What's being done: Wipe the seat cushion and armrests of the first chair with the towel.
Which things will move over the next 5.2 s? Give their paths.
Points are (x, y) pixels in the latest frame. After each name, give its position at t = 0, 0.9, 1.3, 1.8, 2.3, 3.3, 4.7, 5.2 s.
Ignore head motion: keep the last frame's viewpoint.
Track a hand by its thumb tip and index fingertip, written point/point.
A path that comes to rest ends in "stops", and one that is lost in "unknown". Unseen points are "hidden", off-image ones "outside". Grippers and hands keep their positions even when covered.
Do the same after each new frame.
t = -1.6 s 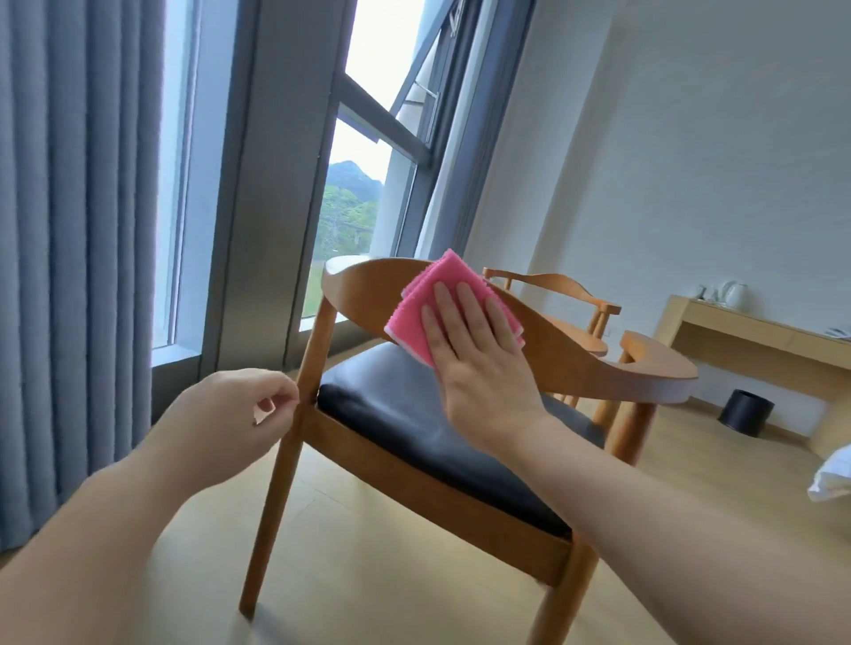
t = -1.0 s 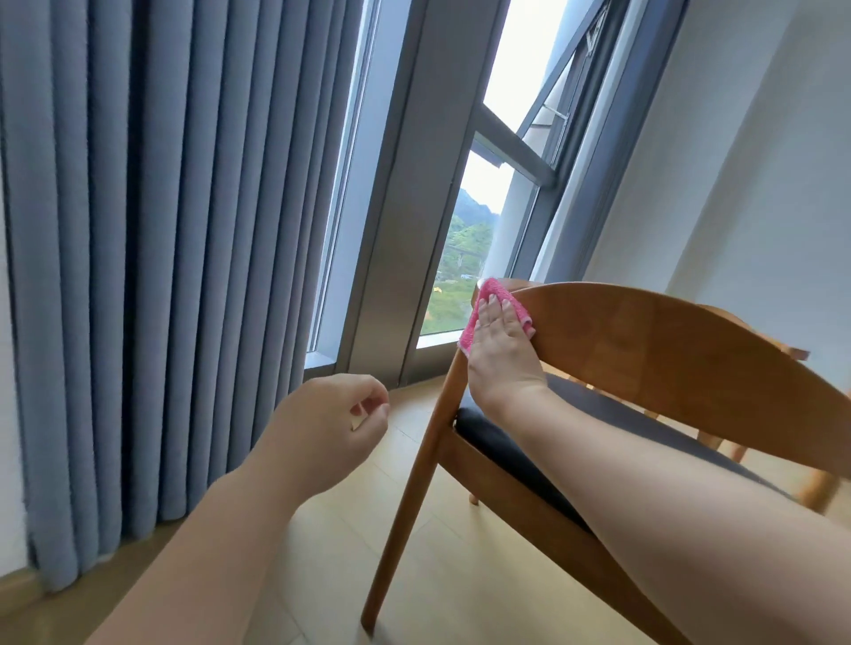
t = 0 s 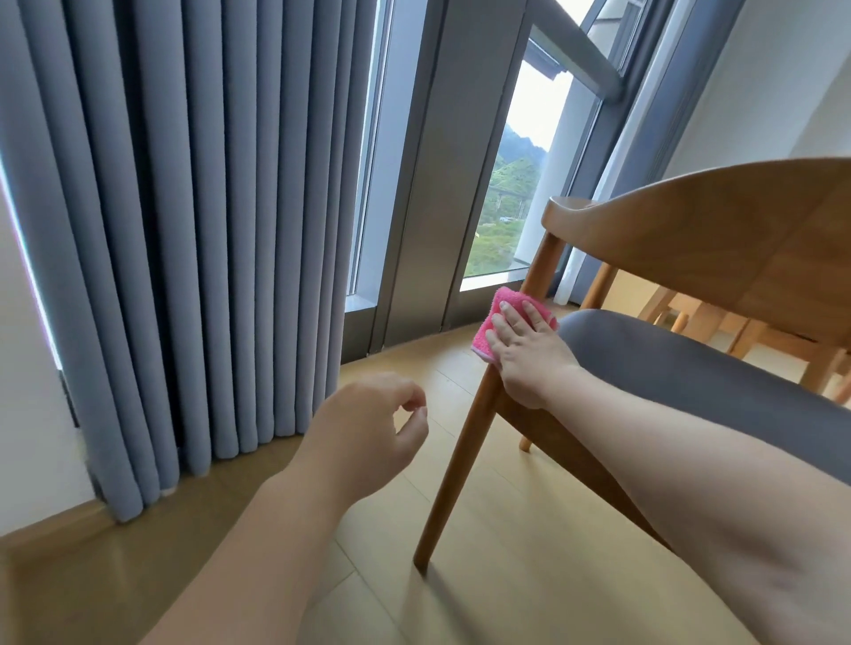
pink towel: (512, 326) (526, 277) (497, 365) (513, 406) (594, 478) outside (531, 405) (562, 447)
left hand: (426, 404)/(432, 407) (426, 410)/(434, 409) (429, 418)/(434, 420) (444, 441)/(448, 448) (556, 502)/(549, 518) outside (486, 499)/(478, 514) (501, 500)/(492, 514)
right hand: (496, 352)/(484, 319) (519, 301)/(505, 268) (492, 398)/(468, 363) (511, 442)/(486, 407) (601, 520)/(562, 474) outside (517, 437)/(499, 398) (555, 481)/(525, 440)

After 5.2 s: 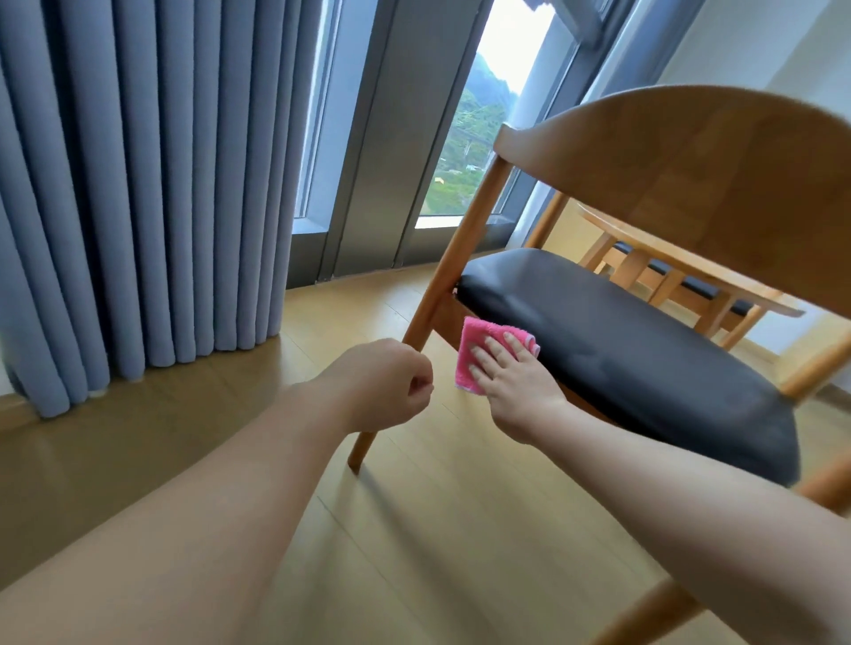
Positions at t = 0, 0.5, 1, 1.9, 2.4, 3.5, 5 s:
pink towel: (493, 355) (685, 506) (826, 515) (690, 526) (468, 269) outside outside
left hand: (433, 385)/(423, 397) (609, 468)/(591, 484) (667, 489)/(647, 499) (644, 485)/(641, 461) (453, 210)/(458, 222) unknown
right hand: (483, 383)/(462, 349) (687, 550)/(642, 495) (844, 551)/(775, 496) (692, 483)/(655, 448) (496, 255)/(481, 225) outside outside

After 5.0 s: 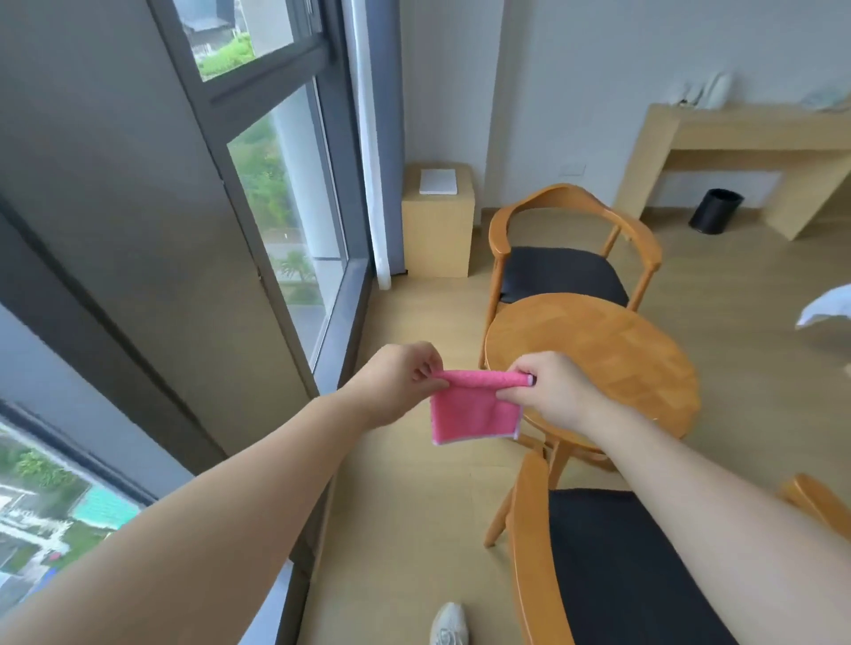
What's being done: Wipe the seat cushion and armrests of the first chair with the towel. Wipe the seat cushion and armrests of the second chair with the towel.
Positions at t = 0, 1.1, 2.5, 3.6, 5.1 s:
pink towel: (476, 404) (682, 415) outside outside outside
left hand: (442, 383)/(438, 378) (680, 379)/(673, 369) outside (501, 626)/(499, 633) (499, 596)/(499, 605)
right hand: (495, 392)/(514, 398) (717, 450)/(722, 449) outside outside outside

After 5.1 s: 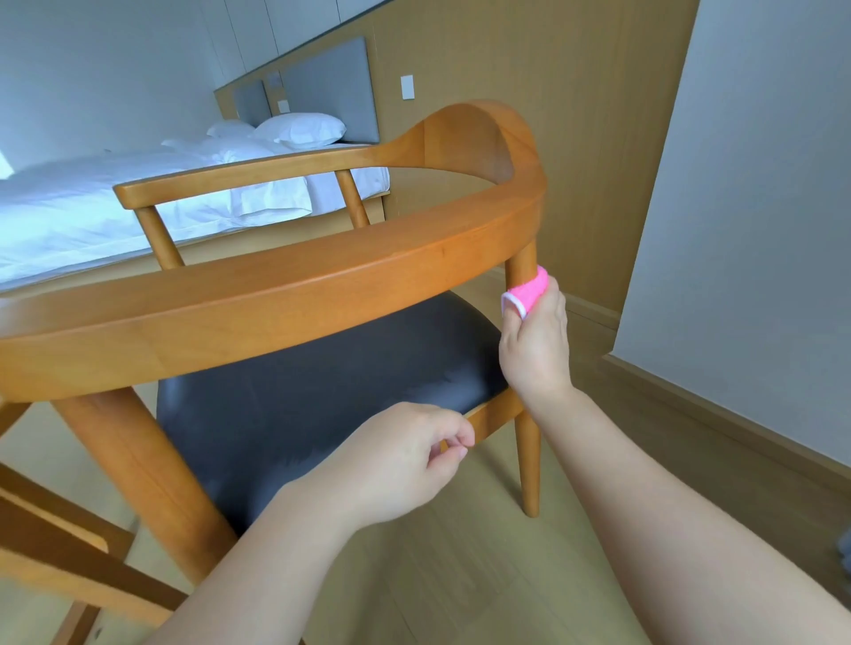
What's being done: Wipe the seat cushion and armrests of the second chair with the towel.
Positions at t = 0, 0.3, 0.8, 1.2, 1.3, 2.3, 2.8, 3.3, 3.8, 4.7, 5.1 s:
pink towel: (527, 294) (529, 249) (539, 351) (536, 371) (530, 375) (339, 529) (320, 530) (470, 425) (512, 404) (282, 569) (285, 565)
left hand: (461, 444)/(472, 442) (455, 443)/(467, 442) (443, 472)/(452, 477) (425, 467)/(422, 481) (418, 466)/(413, 481) (173, 643)/outside (198, 618)/outside (207, 620)/outside (223, 615)/outside (156, 600)/outside (145, 599)/outside
right hand: (511, 296)/(542, 264) (508, 256)/(538, 223) (523, 361)/(561, 321) (509, 391)/(546, 359) (503, 399)/(537, 365) (281, 577)/(343, 512) (269, 574)/(324, 512) (436, 447)/(481, 417) (482, 416)/(521, 397) (224, 632)/(281, 553) (236, 623)/(283, 546)

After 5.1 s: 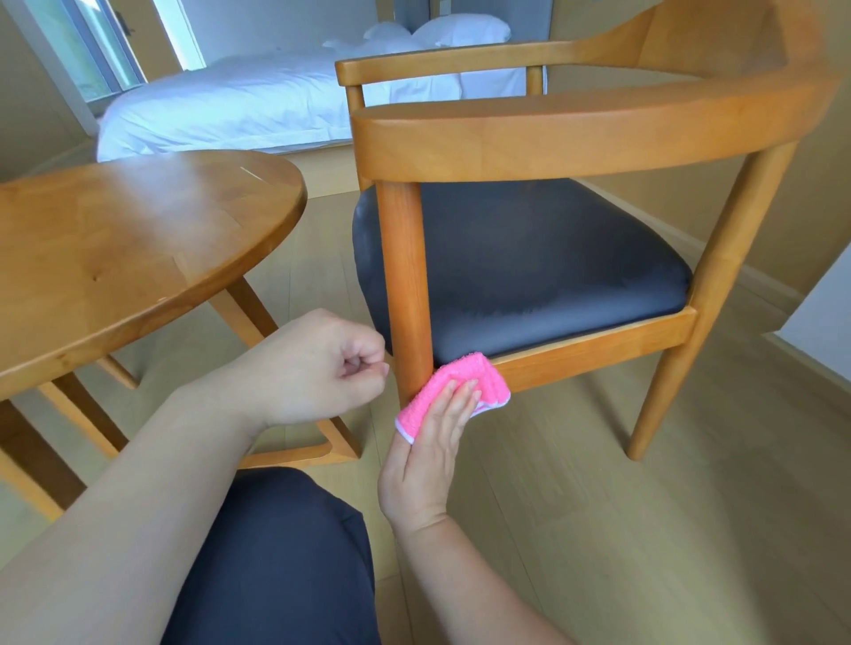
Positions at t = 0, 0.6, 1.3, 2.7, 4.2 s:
pink towel: (453, 394) (434, 382) (406, 250) (527, 376) hidden
left hand: (387, 365)/(358, 390) (336, 321)/(300, 348) (321, 327)/(285, 358) (473, 363)/(438, 371) unknown
right hand: (412, 421)/(455, 379) (417, 422)/(396, 370) (410, 289)/(367, 250) (567, 409)/(525, 398) unknown

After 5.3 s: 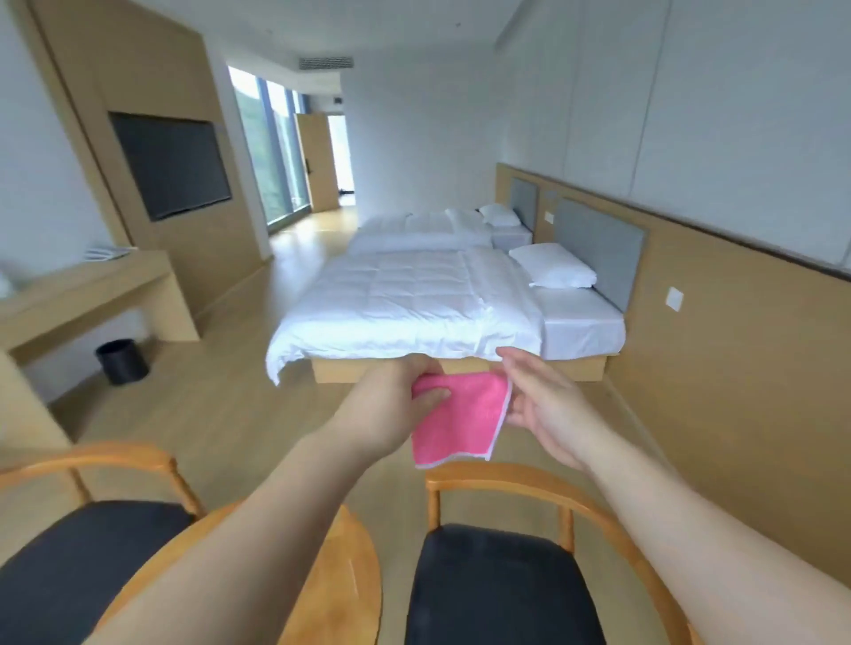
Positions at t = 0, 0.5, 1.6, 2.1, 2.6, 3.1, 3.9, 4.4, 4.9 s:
pink towel: (460, 416) (82, 569) outside outside outside outside outside outside outside
left hand: (444, 391)/(446, 386) (12, 595)/(19, 525) outside outside outside outside outside outside outside
right hand: (494, 362)/(490, 349) (130, 539)/(101, 504) outside outside outside outside outside outside outside

